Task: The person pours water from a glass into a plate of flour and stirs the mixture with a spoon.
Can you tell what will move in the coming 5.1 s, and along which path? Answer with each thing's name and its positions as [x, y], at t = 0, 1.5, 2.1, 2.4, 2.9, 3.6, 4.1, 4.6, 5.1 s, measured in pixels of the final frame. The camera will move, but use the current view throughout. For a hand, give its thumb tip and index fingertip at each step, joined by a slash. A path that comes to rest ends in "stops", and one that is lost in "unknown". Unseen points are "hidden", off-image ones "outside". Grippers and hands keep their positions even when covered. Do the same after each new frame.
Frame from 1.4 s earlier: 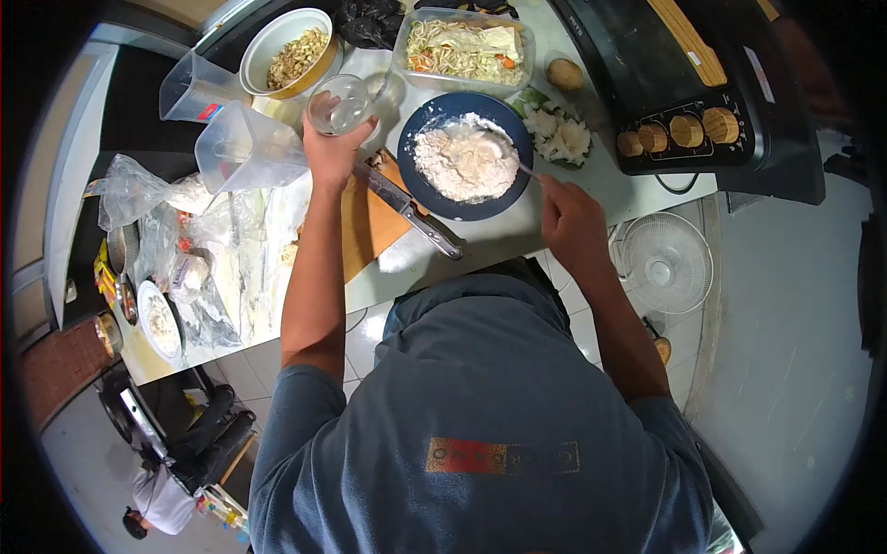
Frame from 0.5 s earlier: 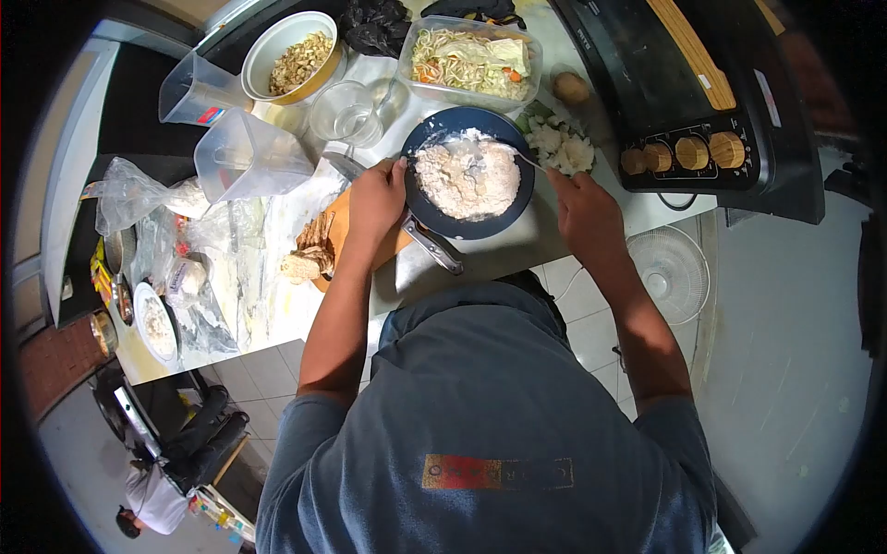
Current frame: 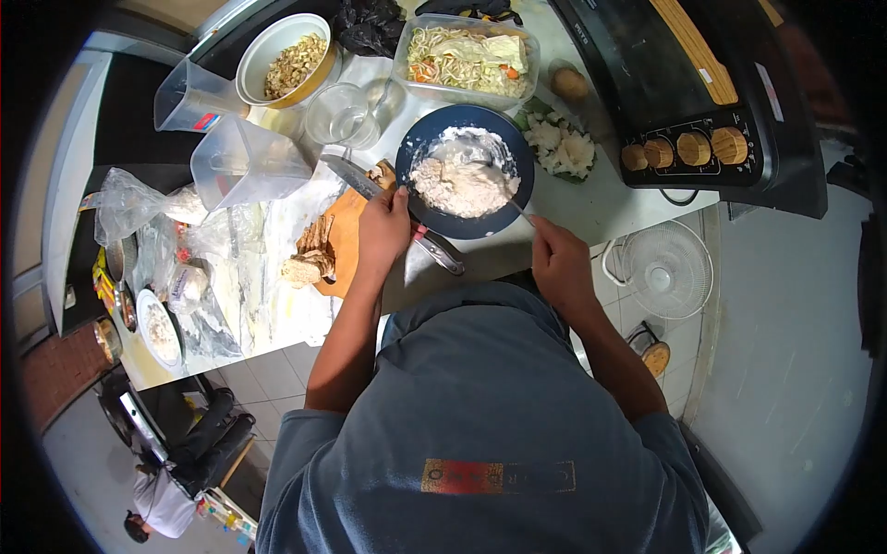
metal spoon: [507, 198] [499, 177] [484, 178] [490, 184] [501, 185] [479, 196] [521, 166] [488, 177] [481, 152]
dark blue plate of flour mixture: [464, 172] [468, 178] [479, 188] [484, 196] [476, 179] stops
left hand: [405, 187]/[411, 209] [397, 196]/[407, 208] [375, 187]/[397, 179] [375, 197]/[401, 175] [399, 181]/[388, 169] [400, 188]/[379, 179] [398, 162]/[389, 164] [398, 167]/[391, 172] [399, 169]/[392, 174]
right hand: [537, 238]/[533, 217] [545, 177]/[527, 169] [532, 190]/[517, 179] [533, 198]/[521, 186] [540, 202]/[530, 189] [527, 213]/[514, 198] [555, 191]/[546, 178] [538, 185]/[520, 177] [531, 160]/[513, 152]

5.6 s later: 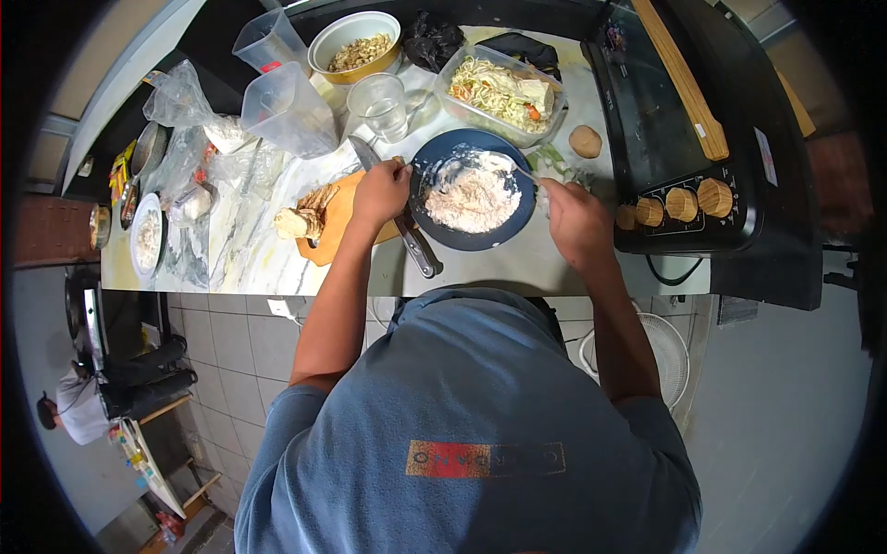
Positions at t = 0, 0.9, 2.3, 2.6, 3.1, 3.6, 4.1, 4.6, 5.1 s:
metal spoon: [516, 168] [519, 183] [497, 202] [505, 188] [510, 180] [506, 186] [490, 160] [514, 175] [510, 197]
left hand: [409, 167]/[402, 175] [407, 181]/[399, 191] [416, 167]/[402, 181] [415, 166]/[404, 179] [414, 167]/[400, 184] [411, 173]/[398, 193] [410, 177]/[399, 194] [409, 185]/[401, 206] [413, 199]/[409, 222]
right hand: [552, 199]/[543, 185] [553, 221]/[548, 202] [535, 241]/[526, 220] [545, 226]/[537, 203] [542, 217]/[535, 198] [542, 222]/[534, 203] [531, 184]/[523, 175] [554, 211]/[542, 191] [535, 236]/[531, 218]

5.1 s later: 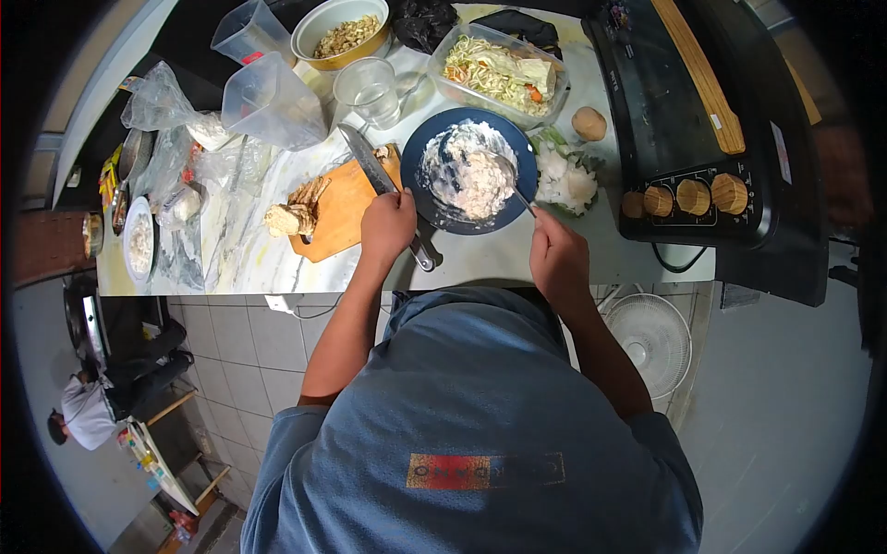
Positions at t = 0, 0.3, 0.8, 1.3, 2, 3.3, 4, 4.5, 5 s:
metal spoon: [511, 186] [508, 177] [503, 190] [493, 170] [507, 151] [464, 152] [457, 146] [451, 152] [456, 139]
dark blue plate of flour mixture: [468, 170] [470, 170] [466, 168] [452, 163] stops
left hand: [409, 189]/[405, 213] [411, 191]/[407, 216] [407, 175]/[400, 195] [408, 198]/[407, 225] [390, 173]/[384, 189] [389, 175]/[388, 193] [389, 175]/[388, 191] [389, 176]/[388, 191] [384, 176]/[385, 198]
right hand: [538, 227]/[535, 208] [544, 222]/[538, 200] [539, 233]/[527, 209] [523, 209]/[516, 188] [535, 190]/[529, 168] [518, 170]/[499, 152] [506, 150]/[488, 139] [501, 150]/[482, 142] [496, 135]/[482, 130]

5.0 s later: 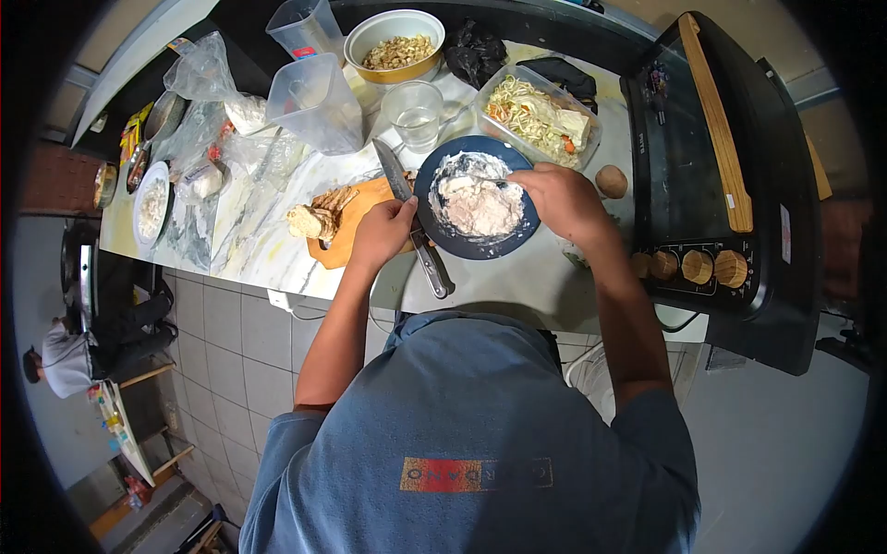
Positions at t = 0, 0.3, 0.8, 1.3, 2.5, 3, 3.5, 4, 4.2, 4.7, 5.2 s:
metal spoon: [491, 179] [508, 162] [501, 184] [494, 192] [479, 190] [501, 184] [519, 188] [532, 199] [529, 197] [537, 212] [509, 212]
right hand: [529, 182]/[516, 175] [545, 175]/[531, 167] [546, 190]/[529, 185] [541, 198]/[527, 193] [527, 207]/[510, 196] [539, 214]/[527, 193] [547, 225]/[542, 204] [552, 233]/[550, 223] [547, 235]/[549, 230] [555, 254]/[557, 235] [522, 253]/[522, 234]

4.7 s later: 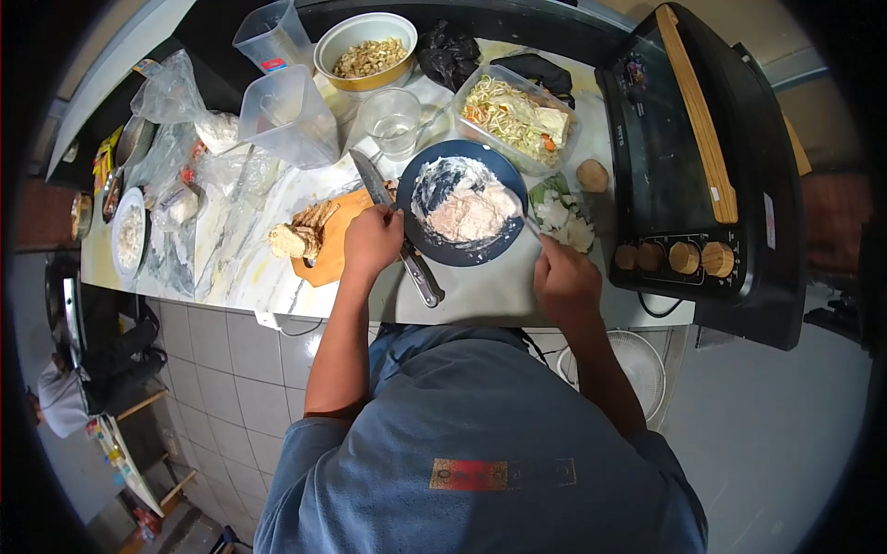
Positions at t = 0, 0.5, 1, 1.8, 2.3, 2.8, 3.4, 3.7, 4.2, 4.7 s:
metal spoon: [523, 215] [494, 217] [471, 216] [510, 215] [487, 229] [501, 184] [490, 226] [473, 219] [475, 219] [483, 224]
left hand: [400, 213]/[392, 224] [403, 224]/[396, 236] [404, 225]/[398, 238] [405, 225]/[398, 239] [406, 224]/[397, 242] [406, 225]/[399, 240] [405, 224]/[399, 239] [404, 225]/[398, 241] [395, 189]/[378, 201] [416, 140]/[383, 114]
right hand: [544, 256]/[544, 237] [510, 257]/[509, 238] [492, 263]/[488, 239] [525, 261]/[526, 236] [510, 281]/[507, 253] [537, 228]/[529, 200] [519, 273]/[515, 249] [506, 260]/[496, 236] [509, 258]/[501, 234] [520, 261]/[510, 239]

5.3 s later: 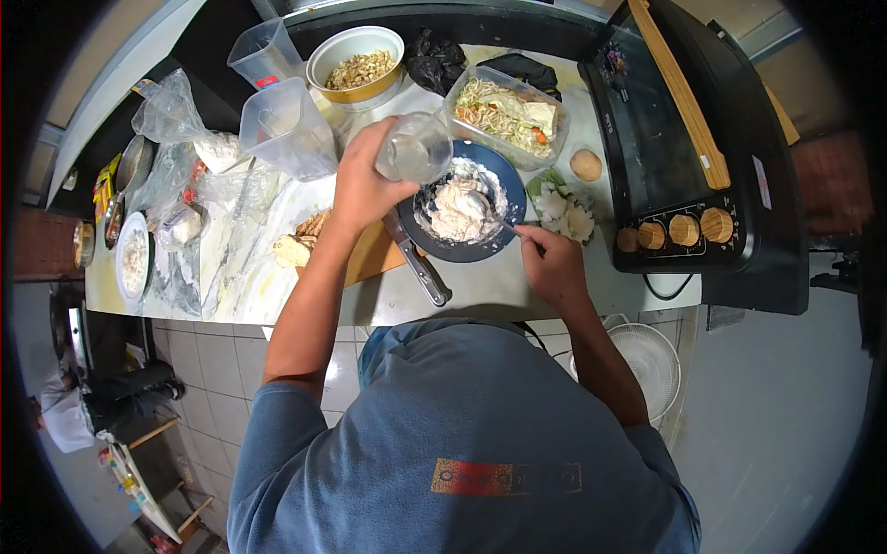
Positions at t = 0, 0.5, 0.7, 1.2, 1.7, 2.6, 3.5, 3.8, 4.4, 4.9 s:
clear glass mug: [414, 150] [437, 180] [442, 184] [444, 180] [407, 142] [377, 124] stops
metal spoon: [493, 216] [495, 218] [496, 219] [497, 219] [491, 216] [495, 209] [488, 185] [479, 217] [466, 183] [486, 165]
left hand: [410, 179]/[397, 119] [422, 205]/[431, 149] [426, 205]/[438, 151] [426, 205]/[438, 148] [412, 172]/[394, 119] [403, 148]/[370, 111] [405, 188]/[400, 204] [405, 191]/[402, 208] [405, 191]/[402, 199] [405, 191]/[403, 200]
right hand: [530, 238]/[521, 228] [525, 242]/[517, 234] [525, 241]/[519, 231] [522, 250]/[517, 239] [520, 255]/[514, 233] [534, 230]/[525, 219] [529, 207]/[521, 193] [518, 231]/[504, 218] [509, 200]/[497, 189] [533, 186]/[514, 172]

